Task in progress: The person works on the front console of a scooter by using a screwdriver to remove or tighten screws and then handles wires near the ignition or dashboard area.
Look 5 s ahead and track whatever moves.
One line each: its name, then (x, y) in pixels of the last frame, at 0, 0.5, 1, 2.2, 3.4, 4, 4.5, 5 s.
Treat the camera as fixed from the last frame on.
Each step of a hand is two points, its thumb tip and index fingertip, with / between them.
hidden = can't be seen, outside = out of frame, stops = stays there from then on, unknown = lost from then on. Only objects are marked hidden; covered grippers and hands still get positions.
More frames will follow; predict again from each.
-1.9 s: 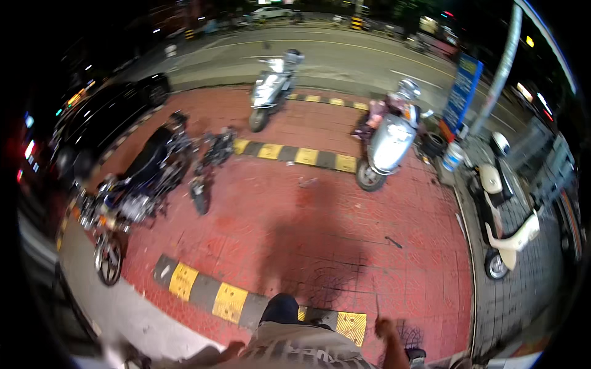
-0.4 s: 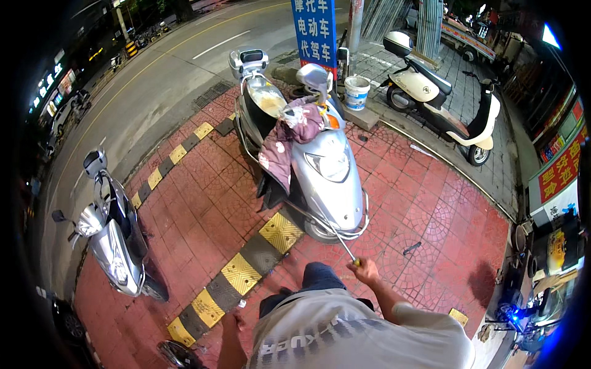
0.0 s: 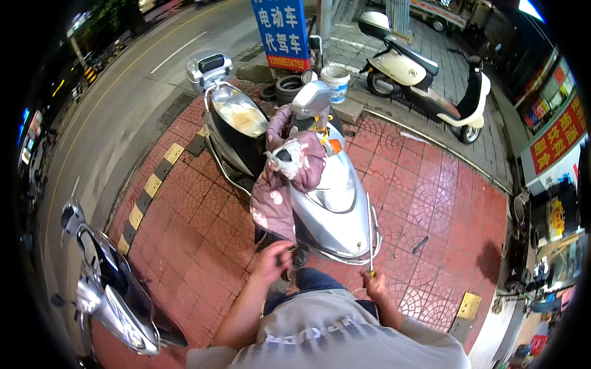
long yellow-handled screwdriver: (371, 249) (394, 240) (363, 264) (311, 268) (250, 219) (237, 114) (243, 104) (246, 84)
purple quilted scooter windshield cover: (286, 171) (287, 169) (279, 72) (327, 102) stops
left hand: (283, 246)/(291, 244) (261, 183)/(273, 176) (339, 94)/(343, 90) (299, 157)/(298, 150) (305, 154)/(300, 160) (305, 157)/(296, 162) (304, 164)/(301, 168) (303, 166)/(300, 171)
right hand: (363, 270)/(364, 275) (375, 261)/(375, 270) (336, 279)/(332, 288) (290, 295)/(295, 301) (253, 237)/(261, 241) (186, 73)/(191, 83) (183, 56)/(194, 67) (204, 57)/(212, 65)

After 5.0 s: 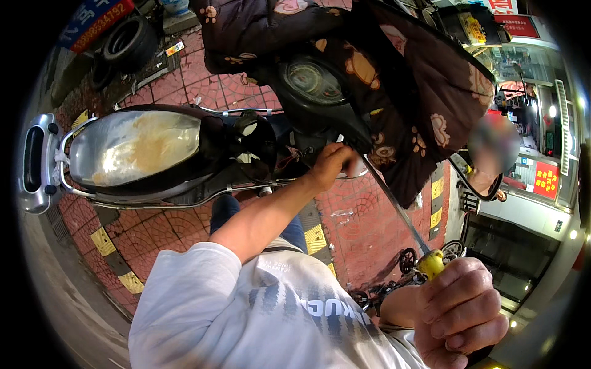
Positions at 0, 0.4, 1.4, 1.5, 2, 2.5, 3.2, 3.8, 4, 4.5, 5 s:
long yellow-handled screwdriver: (414, 232) (422, 191) (357, 190) (333, 203) (366, 151) (415, 78) (387, 77) (406, 62) (404, 59) (404, 73) (454, 237)
left hand: (351, 151)/(355, 160) (353, 149)/(359, 159) (359, 146)/(365, 159) (352, 143)/(359, 154) (361, 149)/(361, 160) (363, 155)/(364, 163) (359, 148)/(361, 162) (357, 152)/(363, 166) (356, 152)/(362, 165) (356, 151)/(360, 165) (349, 144)/(355, 159)
right hand: outside/(456, 339) (549, 282)/(512, 280) outside/(481, 289) outside/(438, 318) unknown

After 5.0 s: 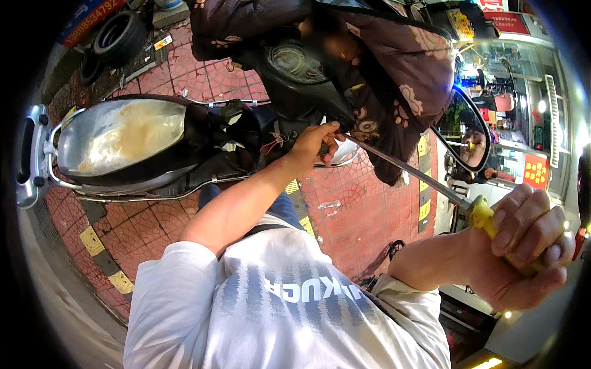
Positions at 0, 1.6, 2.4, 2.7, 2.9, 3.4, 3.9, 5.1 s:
long yellow-handled screwdriver: (448, 193) (435, 161) (419, 231) (442, 216) (436, 194) (421, 154) (391, 142) (399, 144)
left hand: (335, 125)/(341, 140) (336, 123)/(339, 134) (340, 159)/(342, 158) (345, 143)/(350, 135) (305, 122)/(309, 115) (356, 129)/(363, 128) (342, 157)/(341, 143) (354, 142)/(354, 130)
right hand: (557, 288)/(540, 266) (561, 189)/(539, 200) (442, 216)/(433, 218) (456, 239)/(450, 227) (431, 219)/(423, 210) (420, 186)/(413, 181) (407, 158)/(403, 154) (418, 160)/(411, 157)

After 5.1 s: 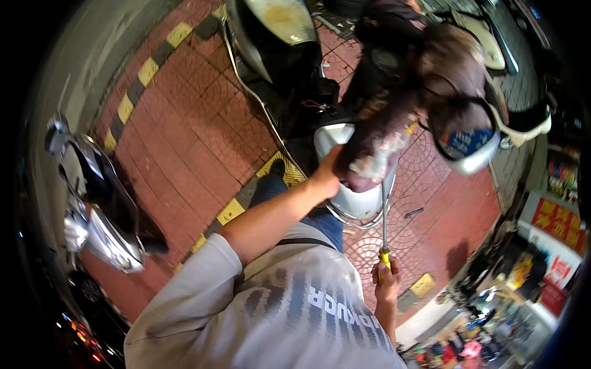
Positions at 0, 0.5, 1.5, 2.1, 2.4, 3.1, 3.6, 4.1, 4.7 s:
long yellow-handled screwdriver: (385, 231) (422, 223) (409, 233) (406, 234) (403, 234) (418, 149) (420, 153) (409, 176) (387, 183)
purple quilted scooter windshield cover: (420, 83) (429, 99) (428, 90) (423, 91) (424, 91) (432, 89) (434, 90) (424, 84) (424, 84)
left hand: (360, 148)/(370, 146) (389, 157)/(402, 161) (378, 153)/(401, 171) (377, 152)/(398, 167) (378, 155)/(399, 165) (382, 160)/(399, 168) (380, 163)/(394, 170) (362, 106)/(360, 94) (365, 103)/(365, 96)
right hand: (383, 263)/(381, 256) (410, 246)/(411, 251) (400, 245)/(399, 251) (401, 242)/(395, 251) (402, 235)/(396, 246) (405, 220)/(398, 223) (414, 217)/(409, 228) (406, 205)/(401, 218) (381, 197)/(372, 213)

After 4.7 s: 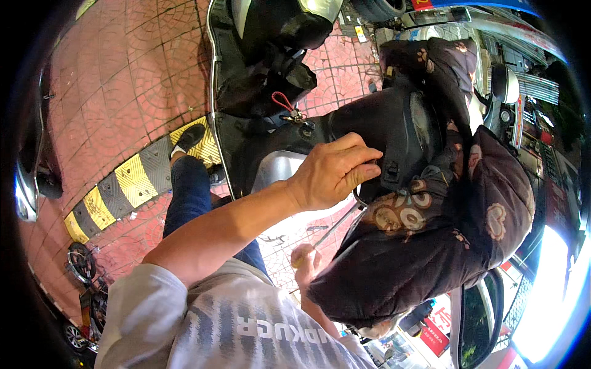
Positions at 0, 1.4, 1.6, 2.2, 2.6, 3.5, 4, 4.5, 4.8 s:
long yellow-handled screwdriver: (327, 233) (287, 264) (276, 262) (256, 262) (258, 301) (240, 316) (226, 361) (384, 282) (374, 290)
purple quilted scooter windshield cover: (466, 208) (466, 208) (466, 208) (466, 208) (466, 208) (466, 208) (466, 208) (469, 200) (469, 194)
left hand: (377, 171)/(376, 154) (367, 163)/(369, 147) (363, 168)/(366, 151) (354, 173)/(374, 154) (354, 170)/(370, 156) (349, 163)/(335, 178) (350, 166)/(331, 176) (349, 163)/(332, 163) (342, 164)/(323, 168)
right hand: (316, 250)/(297, 257) (284, 293)/(285, 295) (259, 314)/(262, 309) (210, 322)/(206, 327) (241, 342)/(236, 326) outside/(243, 367) outside (392, 248)/(406, 254) (378, 252)/(390, 258)

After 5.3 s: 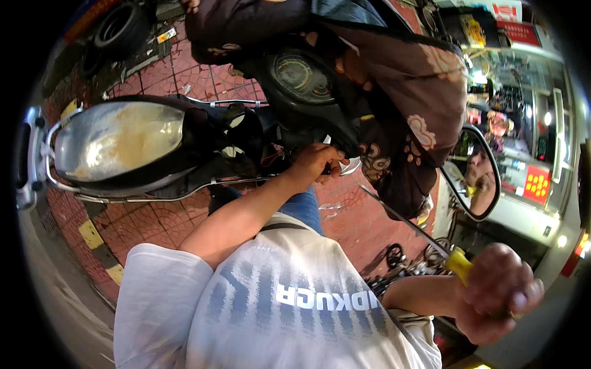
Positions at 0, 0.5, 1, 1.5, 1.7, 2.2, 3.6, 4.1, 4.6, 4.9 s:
long yellow-handled screwdriver: (434, 244) (427, 215) (277, 154) (285, 92) (316, 38) (261, 71) (310, 51) (294, 52) (280, 54) (272, 55)
left hand: (338, 153)/(344, 164) (341, 150)/(347, 160) (336, 147)/(342, 158) (343, 165)/(342, 170) (339, 157)/(334, 169) (341, 150)/(334, 152) (341, 149)/(335, 163) stops

